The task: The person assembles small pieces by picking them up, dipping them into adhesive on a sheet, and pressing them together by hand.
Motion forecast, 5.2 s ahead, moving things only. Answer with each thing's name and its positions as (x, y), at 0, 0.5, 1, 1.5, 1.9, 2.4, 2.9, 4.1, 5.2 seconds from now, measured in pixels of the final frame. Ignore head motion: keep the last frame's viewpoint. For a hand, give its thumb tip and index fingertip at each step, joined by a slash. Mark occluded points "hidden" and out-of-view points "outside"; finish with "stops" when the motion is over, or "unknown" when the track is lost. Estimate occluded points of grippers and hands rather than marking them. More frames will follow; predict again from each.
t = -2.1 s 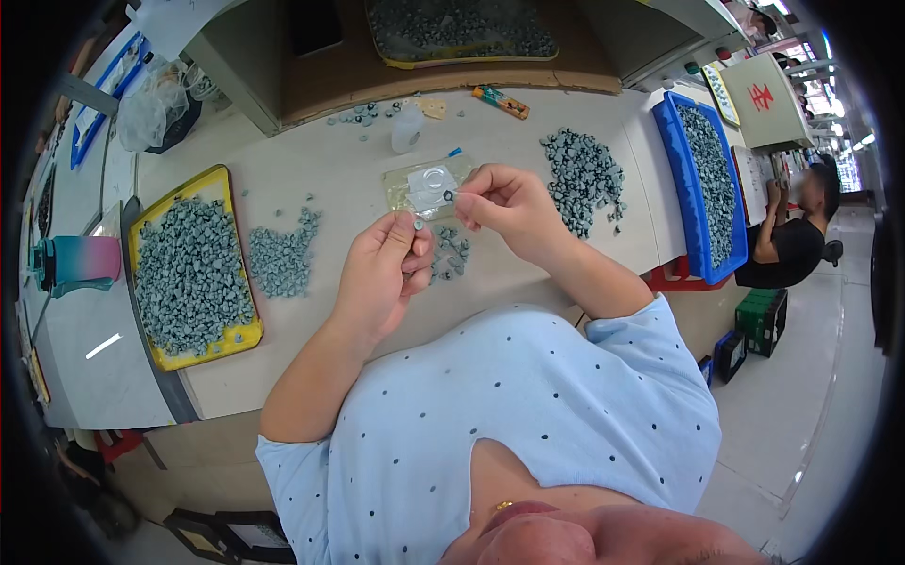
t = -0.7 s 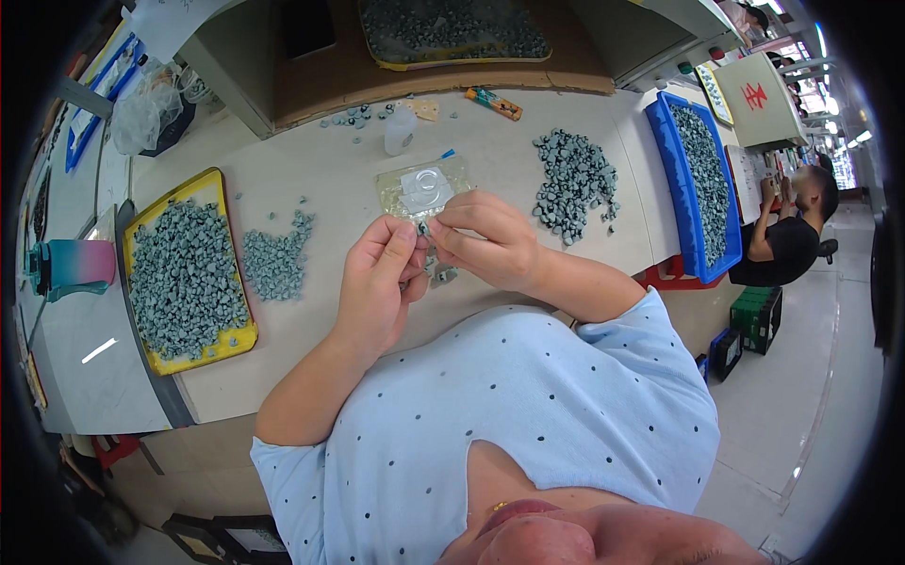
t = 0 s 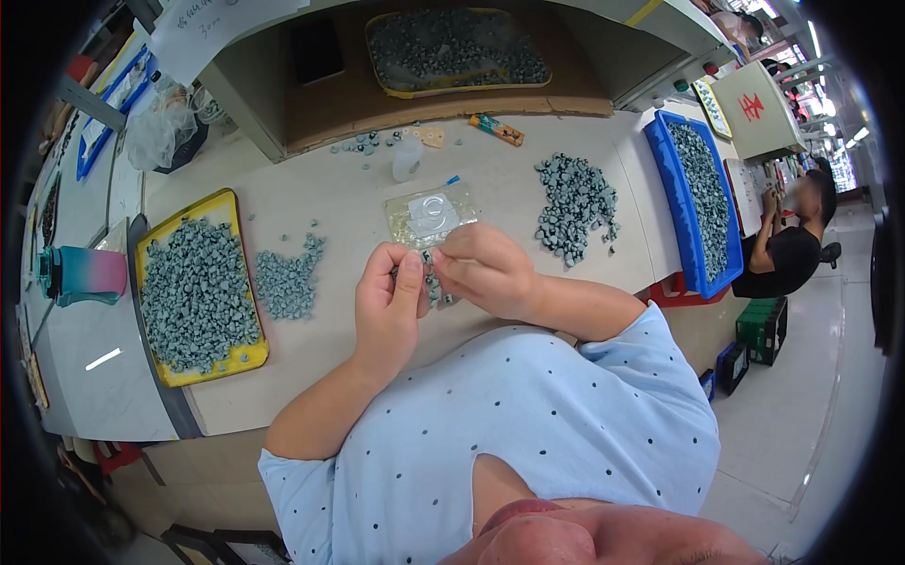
small grey-green hollow cap: (428, 256) (449, 267) hidden hidden hidden hidden hidden hidden hidden
small grey-green hollow cap: hidden hidden hidden hidden hidden hidden hidden (439, 223) (412, 255)
handful of small grey-green pieces: (393, 277) (416, 290) (409, 258) hidden hidden hidden hidden hidden hidden
left hand: (410, 254)/(419, 269) (437, 270)/(434, 285) (436, 238)/(432, 255) (540, 269)/(538, 278) (554, 273)/(556, 265) (536, 262)/(536, 261) (475, 244)/(480, 244) (389, 242)/(405, 254) (395, 248)/(412, 272)
right hand: (441, 266)/(439, 262) (455, 272)/(463, 273) (493, 230)/(481, 218) (633, 180)/(627, 171) (619, 198)/(618, 187) (574, 284)/(573, 271) (535, 252)/(534, 234) (450, 233)/(451, 224) (426, 271)/(419, 259)

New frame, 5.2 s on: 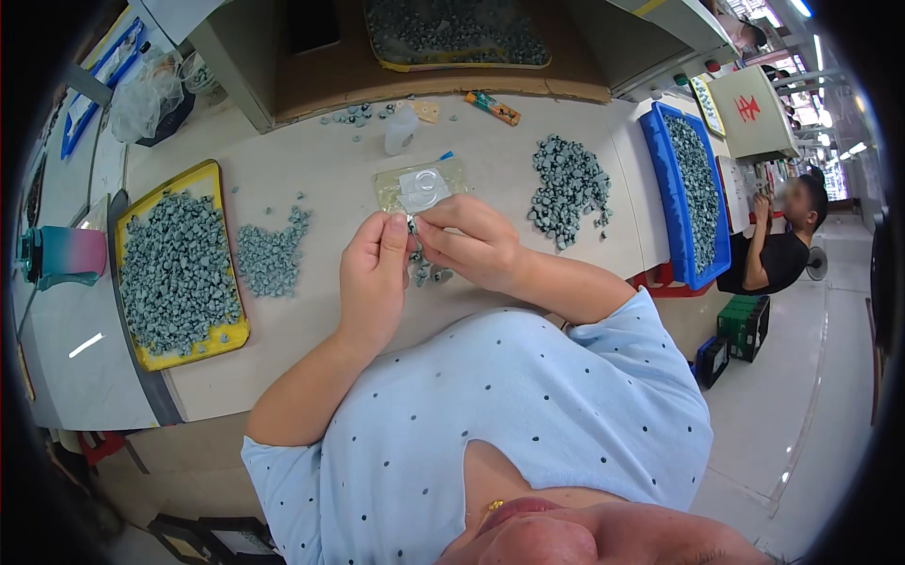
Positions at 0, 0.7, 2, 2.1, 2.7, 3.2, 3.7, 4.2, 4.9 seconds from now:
small grey-green hollow cap: hidden hidden (440, 215) (445, 216) (449, 177) (441, 179) (444, 188) (431, 212) (430, 227)
handful of small grey-green pieces: hidden (409, 256) (403, 242) (403, 243) (404, 237) (395, 233) hidden hidden (390, 248)
left hand: (395, 215)/(411, 241) (438, 239)/(423, 258) (432, 221)/(440, 224) (433, 222)/(440, 225) (428, 224)/(437, 219) (422, 223)/(434, 215) (407, 212)/(418, 212) (409, 211)/(429, 231) (413, 221)/(426, 239)
right hand: (425, 241)/(422, 228) (560, 144)/(552, 132) (459, 232)/(452, 217) (459, 233)/(454, 219) (473, 198)/(461, 180) (466, 198)/(450, 180) (456, 195)/(457, 197) (444, 221)/(444, 211) (441, 233)/(444, 230)

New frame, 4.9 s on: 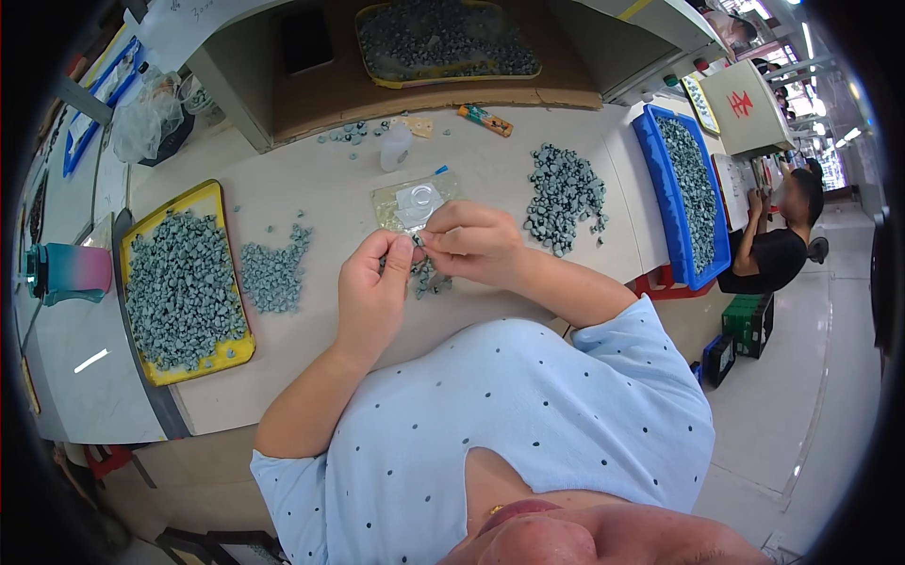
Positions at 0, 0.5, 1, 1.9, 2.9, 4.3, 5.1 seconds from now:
small grey-green hollow cap: hidden hidden (479, 188) (440, 193) (435, 205) (420, 235) hidden
left hand: (402, 237)/(416, 253) (423, 256)/(427, 266) (408, 236)/(422, 237) (414, 239)/(426, 234) (396, 228)/(405, 241) (403, 235)/(419, 252) (421, 248)/(430, 259)
right hand: (430, 247)/(432, 244) (541, 178)/(531, 164) (489, 200)/(483, 186) (465, 214)/(450, 193) (446, 209)/(447, 213) (428, 253)/(434, 244) (543, 153)/(537, 144)

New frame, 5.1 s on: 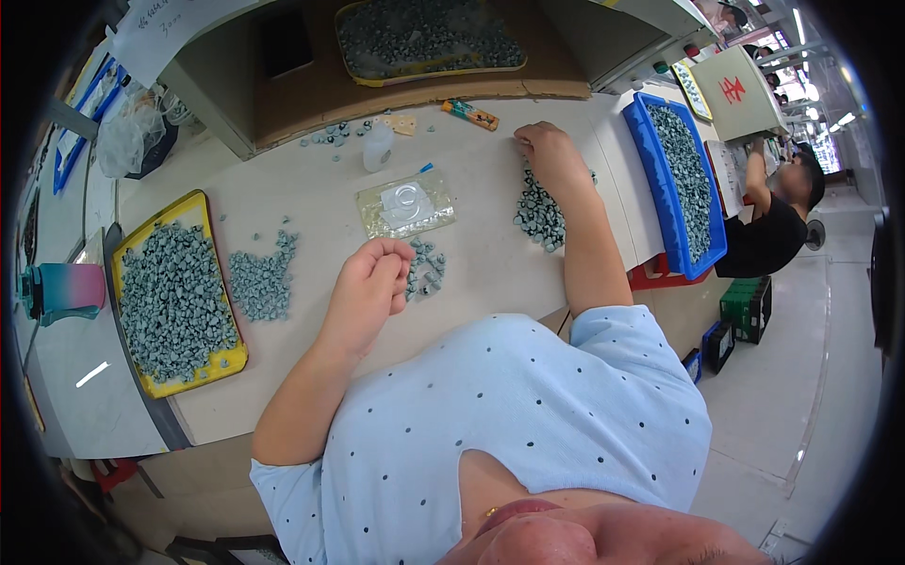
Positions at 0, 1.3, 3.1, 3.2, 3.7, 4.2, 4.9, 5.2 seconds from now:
small grey-green hollow cap: hidden (411, 224) (396, 232) (395, 233) (388, 239) (381, 251) hidden hidden
left hand: (400, 251)/(410, 261) (398, 242)/(411, 243) (375, 232)/(385, 246) (373, 233)/(384, 251) (373, 235)/(379, 267) (364, 239)/(380, 266) (401, 249)/(411, 266) (392, 236)/(411, 236)
right hand: (527, 145)/(521, 136) (429, 237)/(418, 224) (412, 240)/(410, 232) (410, 241)/(409, 234) (407, 257)/(403, 243) (403, 267)/(398, 255) (516, 147)/(511, 140) (523, 151)/(516, 144)

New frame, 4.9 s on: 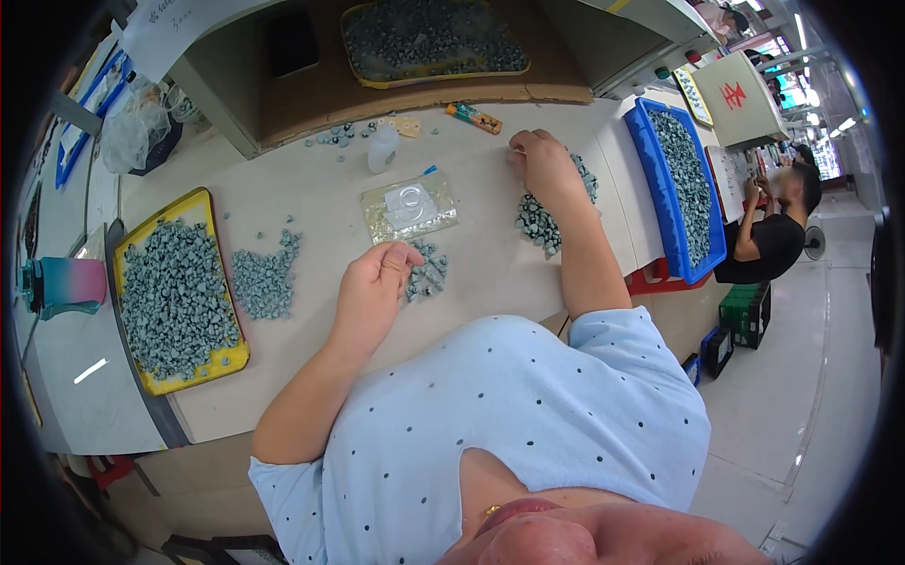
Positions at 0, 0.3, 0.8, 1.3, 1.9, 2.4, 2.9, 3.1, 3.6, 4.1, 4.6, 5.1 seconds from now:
small grey-green hollow cap: hidden hidden hidden hidden hidden (428, 202) (420, 226) (412, 237) (410, 245) hidden hidden hidden
left hand: (407, 249)/(416, 266) (400, 235)/(418, 235) (365, 270)/(391, 256) (443, 293)/(457, 276) (385, 232)/(399, 233) (372, 230)/(386, 235) (380, 229)/(395, 257) (383, 229)/(398, 254) (393, 234)/(400, 260) (413, 249)/(421, 263) (376, 226)/(389, 233) (406, 250)/(422, 262)
right hand: (519, 151)/(514, 145) (526, 156)/(519, 148) (419, 249)/(411, 231) (488, 301)/(477, 281) (471, 219)/(466, 204) (459, 225)/(439, 203) (432, 236)/(431, 223) (423, 252)/(426, 238) (417, 263)/(422, 251) (555, 141)/(545, 130) (534, 151)/(532, 143) (429, 249)/(426, 228)

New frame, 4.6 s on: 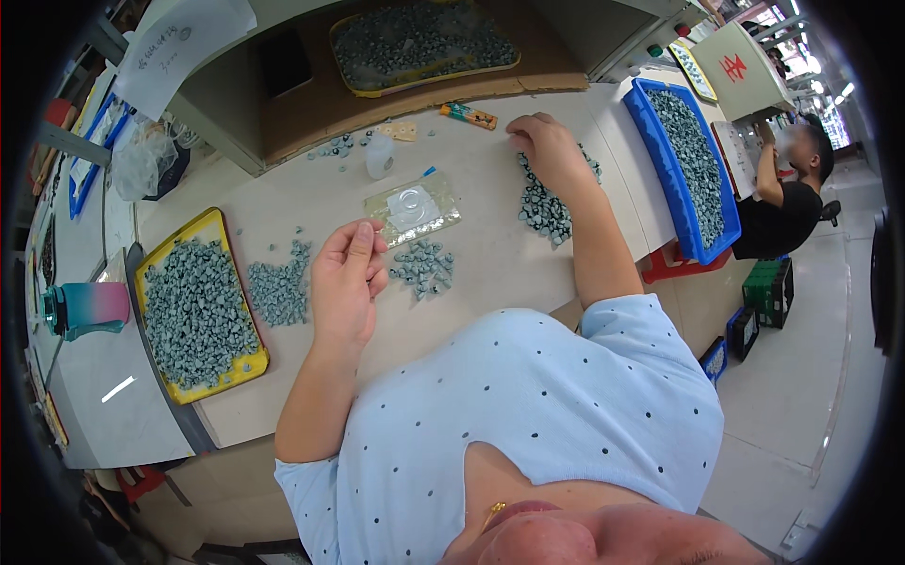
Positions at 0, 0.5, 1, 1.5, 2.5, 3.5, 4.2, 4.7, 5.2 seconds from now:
small grey-green hollow cap: hidden hidden (392, 246) (405, 196) (394, 231) (381, 243) hidden hidden hidden
small grey-green hollow cap: hidden hidden hidden hidden hidden hidden hidden (417, 229) (411, 201)
left hand: (363, 226)/(378, 231) (394, 246)/(411, 256) (384, 247)/(403, 257) (385, 245)/(402, 237) (367, 231)/(380, 254) (364, 234)/(381, 265) (394, 249)/(400, 239) (405, 244)/(418, 250) (376, 239)/(387, 235)
right hand: (521, 138)/(518, 130) (417, 243)/(413, 224) (410, 259)/(396, 246) (423, 208)/(414, 197) (410, 237)/(406, 230) (400, 260)/(392, 243) (522, 145)/(520, 133) (435, 234)/(429, 221) (437, 221)/(420, 205)

